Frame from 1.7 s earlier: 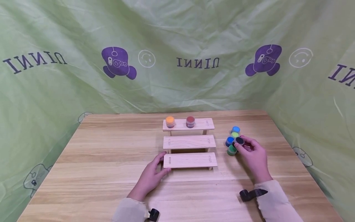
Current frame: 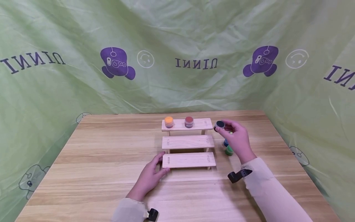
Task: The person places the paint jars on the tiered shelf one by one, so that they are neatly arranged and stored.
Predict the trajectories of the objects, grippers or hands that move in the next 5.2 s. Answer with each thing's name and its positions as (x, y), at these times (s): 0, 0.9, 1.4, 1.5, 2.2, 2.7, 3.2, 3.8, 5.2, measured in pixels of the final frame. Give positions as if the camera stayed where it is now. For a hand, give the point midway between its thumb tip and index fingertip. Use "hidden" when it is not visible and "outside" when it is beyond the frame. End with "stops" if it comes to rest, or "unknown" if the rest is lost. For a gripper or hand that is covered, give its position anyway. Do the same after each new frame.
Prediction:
black paint jar: (219, 126) (210, 122) stops
right hand: (219, 125) (210, 121) (208, 120) (208, 120) (211, 122) (227, 130) (232, 133) (236, 137) (232, 146)

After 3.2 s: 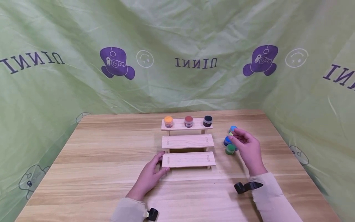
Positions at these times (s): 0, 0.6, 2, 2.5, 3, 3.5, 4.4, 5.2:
green paint jar: (230, 149) (230, 149) (227, 150) (225, 150) (225, 150) (225, 150) (225, 148) (221, 143)
right hand: (232, 133) (236, 137) (232, 145) (228, 147) (227, 148) (227, 149) (227, 146) (223, 142)

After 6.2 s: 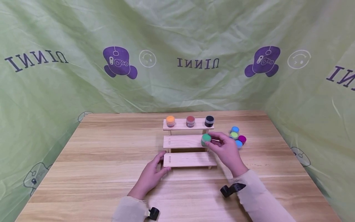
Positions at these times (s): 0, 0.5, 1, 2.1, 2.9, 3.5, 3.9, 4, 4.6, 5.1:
green paint jar: (206, 139) (196, 139) (186, 139) (173, 140) stops
right hand: (207, 138) (196, 137) (187, 138) (172, 138) (171, 139) (175, 140) (180, 142) (181, 142) (190, 143) (197, 144)

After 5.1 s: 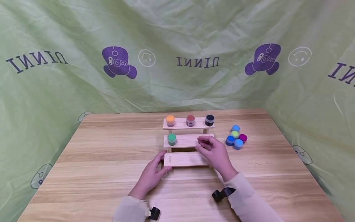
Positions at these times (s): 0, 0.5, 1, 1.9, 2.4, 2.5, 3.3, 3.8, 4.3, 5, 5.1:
right hand: (197, 143) (205, 142) (215, 136) (232, 134) (236, 135) (237, 135) (239, 138) stops

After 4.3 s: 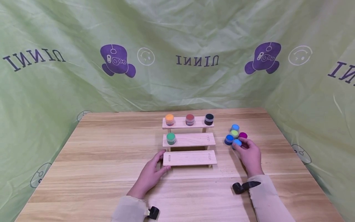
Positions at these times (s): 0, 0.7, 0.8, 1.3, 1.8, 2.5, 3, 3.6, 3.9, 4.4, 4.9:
light blue paint jar: (237, 144) (238, 143) (238, 143) (242, 140) (240, 138) (233, 137) (225, 137) (217, 137) (214, 138) (212, 138) (204, 138)
right hand: (238, 141) (238, 140) (239, 139) (243, 136) (241, 136) (234, 135) (225, 135) (217, 136) (214, 137) (210, 136) (204, 136)

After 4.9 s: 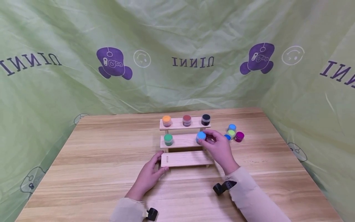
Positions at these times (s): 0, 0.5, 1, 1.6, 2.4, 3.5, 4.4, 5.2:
light blue paint jar: (201, 138) (196, 138) (192, 137) (190, 138) stops
right hand: (201, 136) (195, 136) (191, 136) (189, 137) (188, 137) (188, 138) (202, 135) (219, 128)

